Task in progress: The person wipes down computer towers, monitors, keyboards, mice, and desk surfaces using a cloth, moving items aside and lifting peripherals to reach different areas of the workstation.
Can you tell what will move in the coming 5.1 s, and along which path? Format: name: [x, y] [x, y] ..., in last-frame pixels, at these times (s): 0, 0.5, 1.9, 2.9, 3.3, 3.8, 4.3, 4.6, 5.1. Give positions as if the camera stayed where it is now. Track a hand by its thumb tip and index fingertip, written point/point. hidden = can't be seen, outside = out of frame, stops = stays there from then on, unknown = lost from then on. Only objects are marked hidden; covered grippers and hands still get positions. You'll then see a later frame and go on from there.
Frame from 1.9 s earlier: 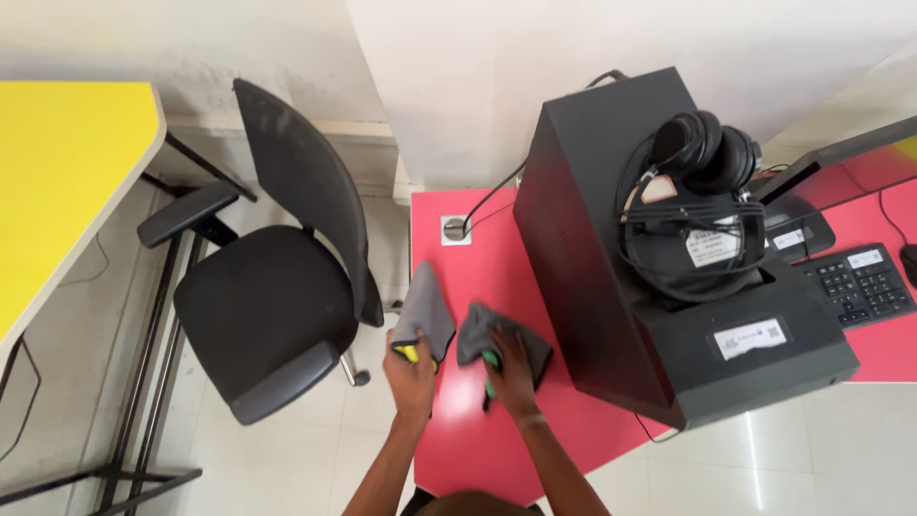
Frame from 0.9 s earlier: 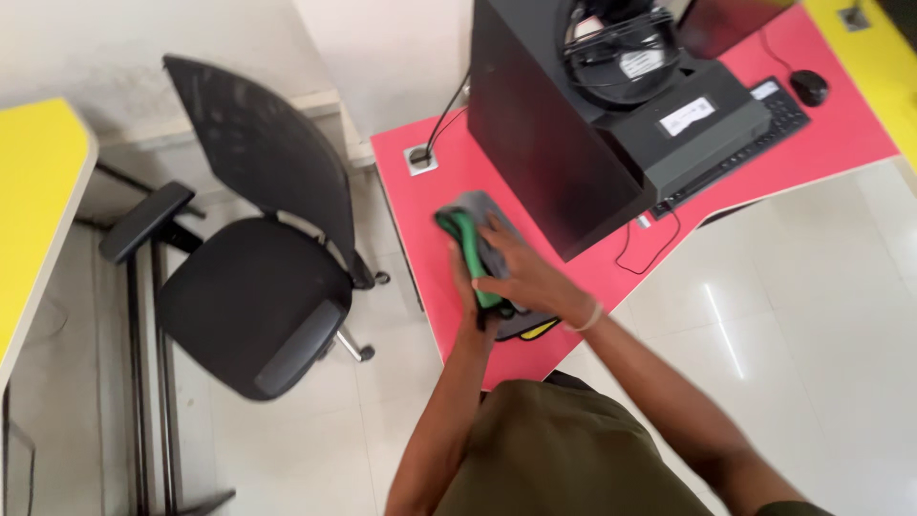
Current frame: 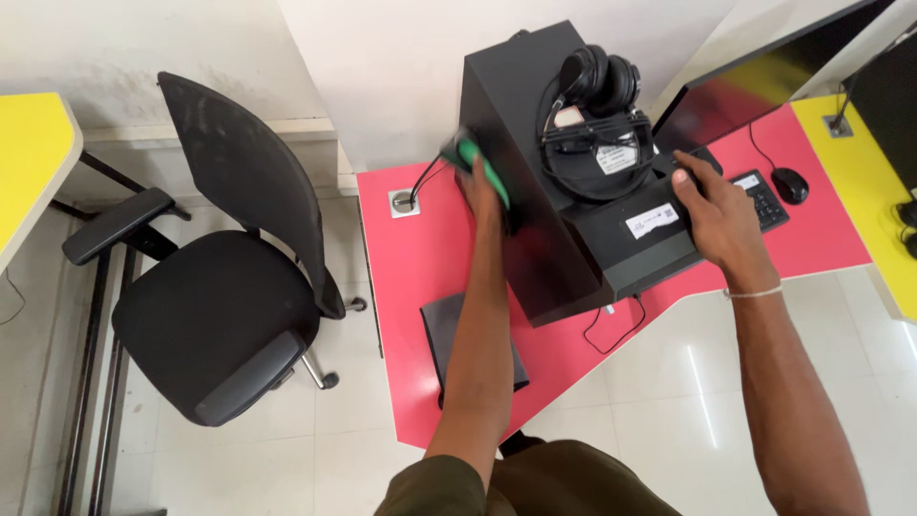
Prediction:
grey cloth with green lining: [477, 169] [503, 134] [875, 231] [626, 165] outside [575, 19] [690, 133] [710, 181] [582, 284]
black headphones wrapped in cable: [595, 122] [595, 122] [595, 122] outside [539, 7] [541, 13] [570, 44] [594, 60] [599, 83]
left hand: [479, 161]/[463, 160] [511, 132]/[496, 122] [647, 133]/[617, 87] outside [499, 49]/[504, 40] [503, 50]/[509, 43] [531, 66]/[525, 69] [566, 89]/[535, 82] [435, 198]/[414, 201]
right hand: [678, 174]/[682, 155] [686, 163]/[690, 148] [892, 241]/[854, 192] [598, 179]/[561, 141] outside [543, 69]/[521, 34] [708, 136]/[680, 105] [714, 198]/[706, 187] [582, 309]/[582, 274]

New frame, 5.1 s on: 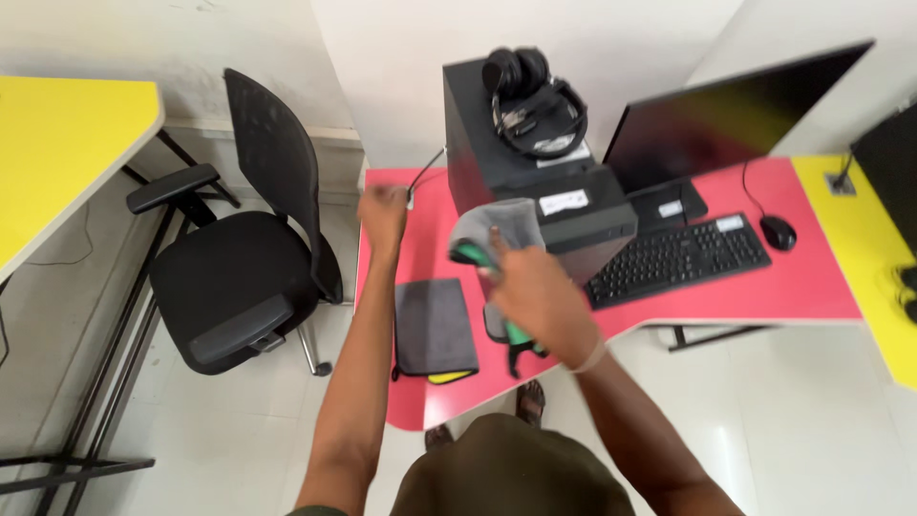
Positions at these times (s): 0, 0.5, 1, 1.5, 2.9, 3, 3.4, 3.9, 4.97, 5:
grey cloth with yellow lining: [434, 328] [445, 325] [437, 309] [350, 331] [345, 373] [368, 353] [402, 337] [425, 297] [751, 145] [769, 141]
grey cloth with green lining: [497, 258] [606, 237] [534, 347] [451, 230] [449, 342] [472, 382] [582, 324] [498, 353] [489, 348] [489, 348]
left hand: [409, 190]/[394, 192] [447, 320]/[397, 313] [422, 296]/[415, 308] [346, 318]/[338, 327] [336, 353]/[332, 358] [355, 338]/[348, 342] [399, 325]/[388, 322] [448, 315]/[424, 298] [802, 136]/[780, 129] [797, 138]/[775, 142]
right hand: [493, 278]/[500, 251] [600, 253]/[618, 218] [533, 343]/[538, 331] [437, 240]/[428, 221] [454, 367]/[427, 348] [488, 401]/[451, 386] [569, 342]/[559, 317] [500, 392]/[473, 357] [825, 145]/[842, 112] [820, 140]/[844, 103]

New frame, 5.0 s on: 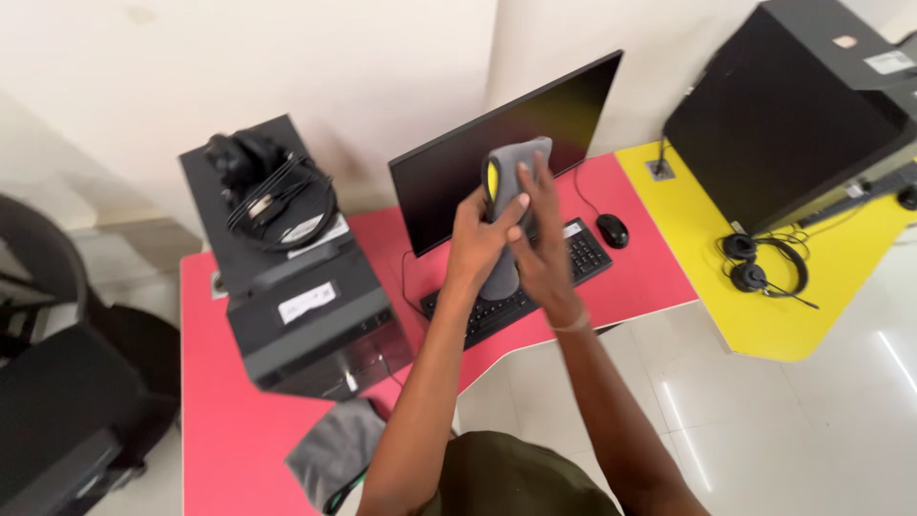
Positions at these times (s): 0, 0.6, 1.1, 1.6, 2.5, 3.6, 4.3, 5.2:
grey cloth with yellow lining: [513, 198] [450, 67] outside [517, 100] [527, 70] [482, 127] [648, 15] [532, 103]
left hand: [523, 200]/[516, 200] [361, 108]/[389, 128] [465, 94]/[442, 129] [479, 93]/[454, 132] [497, 101]/[459, 122] [512, 112]/[478, 112] [516, 118]/[491, 102] [508, 63]/[496, 107]
right hand: [510, 220]/[528, 175] [390, 135]/[396, 96] [561, 39]/[568, 29] [424, 181]/[455, 151] [450, 175]/[483, 164] [482, 170]/[476, 184] [640, 45]/[640, 47] [503, 121]/[480, 119]

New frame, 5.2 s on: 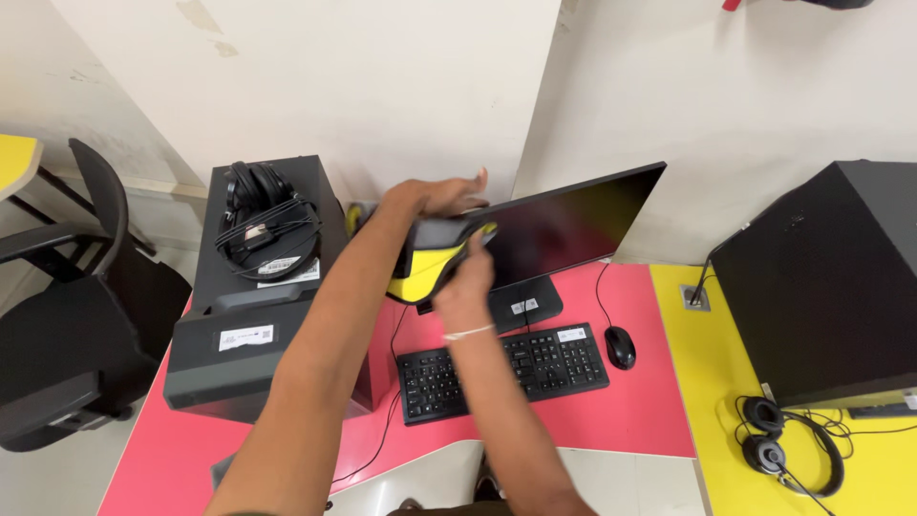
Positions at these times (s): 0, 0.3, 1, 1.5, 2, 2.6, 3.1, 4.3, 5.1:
grey cloth with yellow lining: [430, 255] [645, 166] [618, 180] [593, 164] stops
grey cloth with green lining: [223, 473] [223, 473] [223, 473] [253, 470] [314, 472] [254, 474] outside [388, 483] [583, 321]
black keyboard: [502, 373] [502, 373] [502, 373] [502, 373] [502, 373] [502, 373] [502, 373] [502, 373] [493, 347]
left hand: [493, 181]/[485, 212] [499, 189]/[487, 205] [479, 390]/[473, 378] [221, 493]/[218, 493] outside/[241, 511] outside outside outside/[333, 514] [409, 333]/[407, 351]
right hand: [481, 230]/[462, 221] [663, 146]/[656, 135] [556, 187]/[580, 174] outside/[262, 477] [353, 487]/[307, 471] [246, 498]/[242, 464] outside [416, 497]/[393, 490] [556, 325]/[560, 295]

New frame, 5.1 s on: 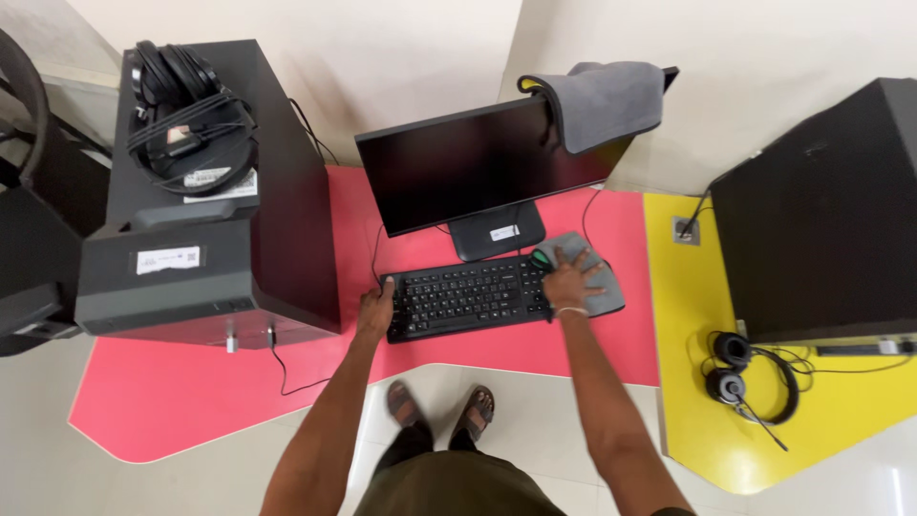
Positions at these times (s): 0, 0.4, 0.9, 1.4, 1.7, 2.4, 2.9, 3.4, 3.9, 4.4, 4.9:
grey cloth with green lining: [579, 275] [414, 304] [573, 332] [620, 292] [596, 286] [548, 223] [533, 234] [482, 242] [461, 291] [445, 245] [436, 240]
black keyboard: [480, 297] [487, 288] [503, 297] [551, 286] [590, 282] [616, 283] stops
left hand: [391, 279]/[388, 295] [366, 263]/[377, 287] [420, 291]/[404, 287] [469, 288]/[450, 281] [503, 291]/[490, 283] [472, 249]/[457, 228] [460, 237]/[441, 221] [429, 234]/[413, 227] [399, 258]/[376, 249] [393, 272]/[386, 262] [389, 265]/[379, 259]
right hand: [549, 276]/[556, 244] [401, 335]/[383, 305] [579, 363]/[546, 333] [614, 307]/[628, 281] [605, 282]/[602, 279] [515, 211]/[524, 193] [502, 217]/[516, 208] [442, 229]/[446, 224] [434, 319]/[427, 292] [415, 258]/[416, 223] [405, 248]/[415, 215]

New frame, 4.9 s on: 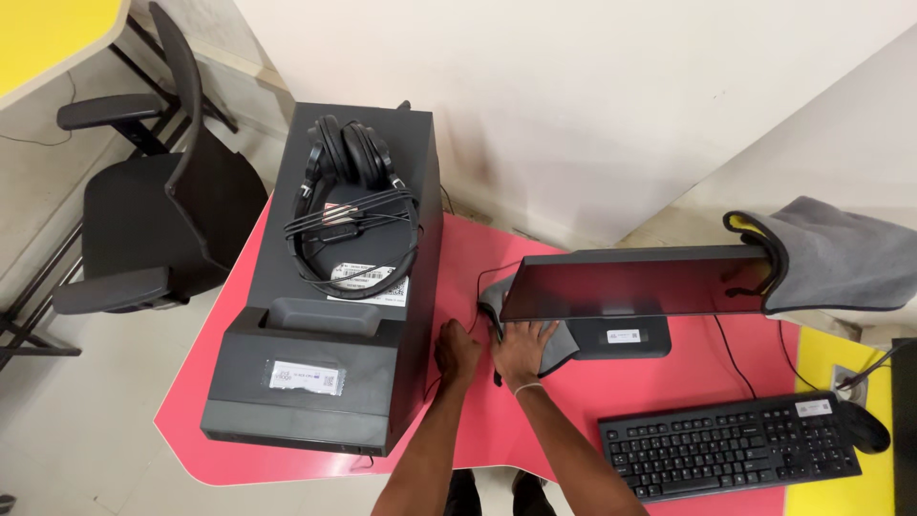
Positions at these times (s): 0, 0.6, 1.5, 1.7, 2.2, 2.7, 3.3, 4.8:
grey cloth with green lining: [527, 327] [505, 242] [521, 433] [570, 372] [481, 496] [839, 441] [697, 513] [525, 432]
black keyboard: [729, 446] [729, 446] [729, 446] [729, 446] [729, 446] [729, 446] [758, 444] [599, 359]
left hand: [468, 337]/[459, 327] [485, 342]/[475, 327] [458, 361]/[452, 322] [460, 365]/[451, 329] [466, 376]/[453, 335] [522, 423]/[510, 387] [698, 446]/[698, 390] [557, 403]/[574, 317]
right hand: [490, 326]/[511, 293] [470, 240]/[484, 213] [525, 434]/[522, 406] [549, 375]/[563, 357] [497, 468]/[490, 463] [817, 435]/[836, 412] outside/[723, 498] [501, 443]/[500, 411]

